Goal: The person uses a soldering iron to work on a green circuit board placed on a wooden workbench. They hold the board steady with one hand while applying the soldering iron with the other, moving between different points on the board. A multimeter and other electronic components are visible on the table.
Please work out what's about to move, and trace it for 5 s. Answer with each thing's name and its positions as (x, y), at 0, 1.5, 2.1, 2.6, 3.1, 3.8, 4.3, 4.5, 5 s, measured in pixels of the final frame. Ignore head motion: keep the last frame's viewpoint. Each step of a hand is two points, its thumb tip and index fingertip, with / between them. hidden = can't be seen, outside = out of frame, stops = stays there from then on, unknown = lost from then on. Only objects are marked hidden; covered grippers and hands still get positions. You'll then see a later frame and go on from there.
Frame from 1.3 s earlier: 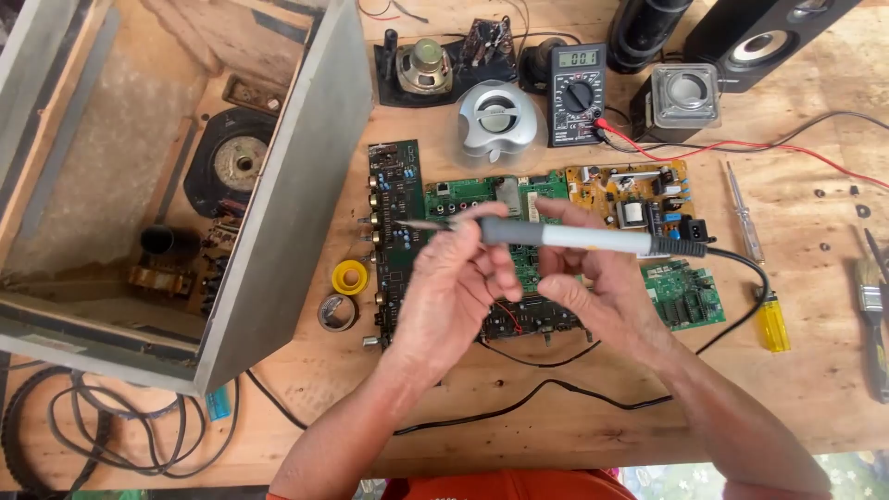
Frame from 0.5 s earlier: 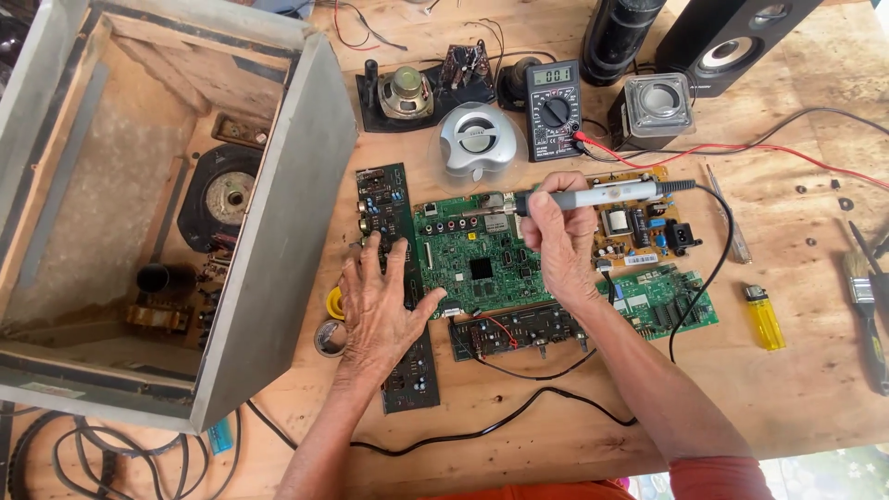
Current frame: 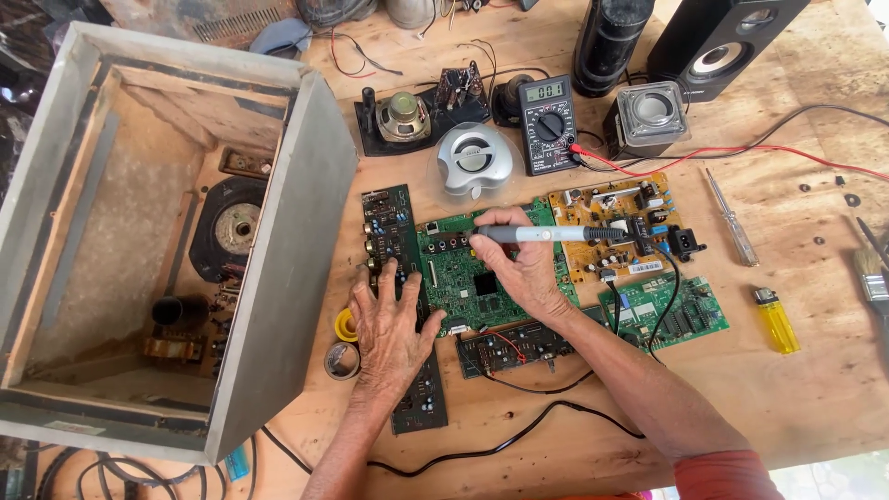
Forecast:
grey and white soldering iron: (531, 235) (557, 236) (589, 238) (593, 232) (579, 244) (539, 252) (524, 254) (518, 258) (514, 260)
left hand: (438, 314)/(414, 280) (429, 306)/(417, 280) (438, 304)/(424, 282) (495, 379)/(503, 344) (485, 365)/(498, 348) (473, 371)/(500, 347) stops
right hand: (472, 236)/(477, 223) (495, 242)/(498, 227) (539, 212)/(514, 232) (547, 211)/(523, 225) (522, 226)/(504, 238) (482, 257)/(483, 244) (470, 259)/(474, 250) (466, 262)/(468, 251) (464, 264)/(465, 251)

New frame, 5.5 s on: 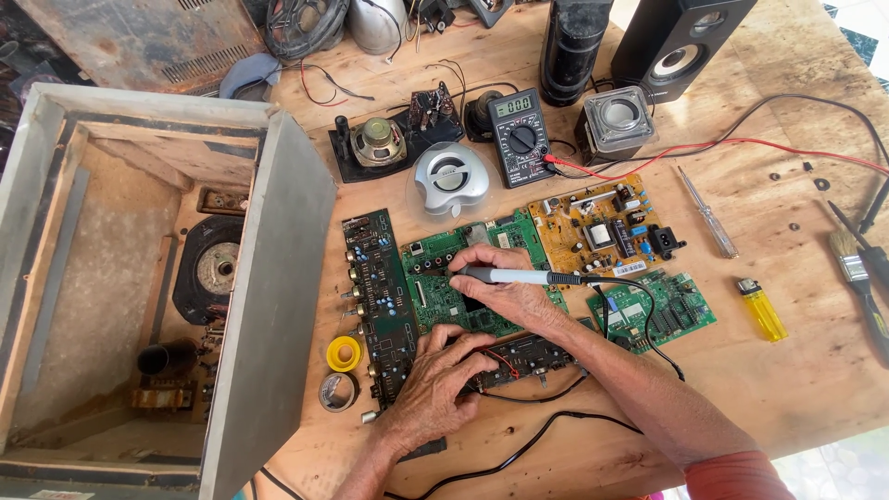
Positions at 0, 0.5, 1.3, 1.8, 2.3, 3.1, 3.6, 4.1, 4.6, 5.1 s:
grey and white soldering iron: (500, 275) (499, 288) (496, 301) (494, 304) (494, 302) (504, 291) stops
left hand: (464, 397)/(491, 368) (465, 399)/(491, 369) (486, 396)/(491, 369) stops

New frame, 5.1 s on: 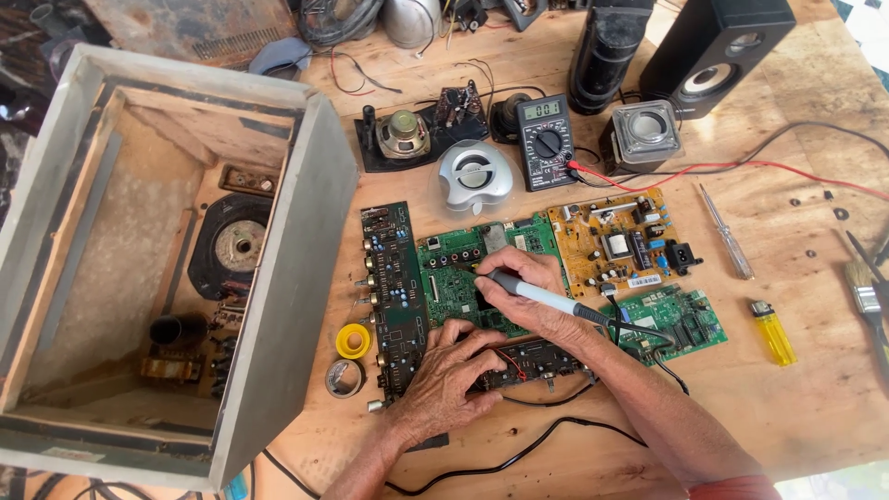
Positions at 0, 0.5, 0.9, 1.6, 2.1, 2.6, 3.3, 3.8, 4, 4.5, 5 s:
grey and white soldering iron: (528, 290) (529, 288) (530, 291) (524, 291) (528, 288) (530, 286) (530, 284) (553, 268) (549, 271) (540, 276) (542, 273)
right hand: (476, 277)/(481, 272) (482, 274)/(484, 271) (479, 276)/(481, 273) (472, 279)/(475, 271) (480, 278)/(483, 270) (480, 276)/(483, 269) (482, 274)/(485, 268) (499, 260)/(501, 259) (495, 270)/(500, 267) stops

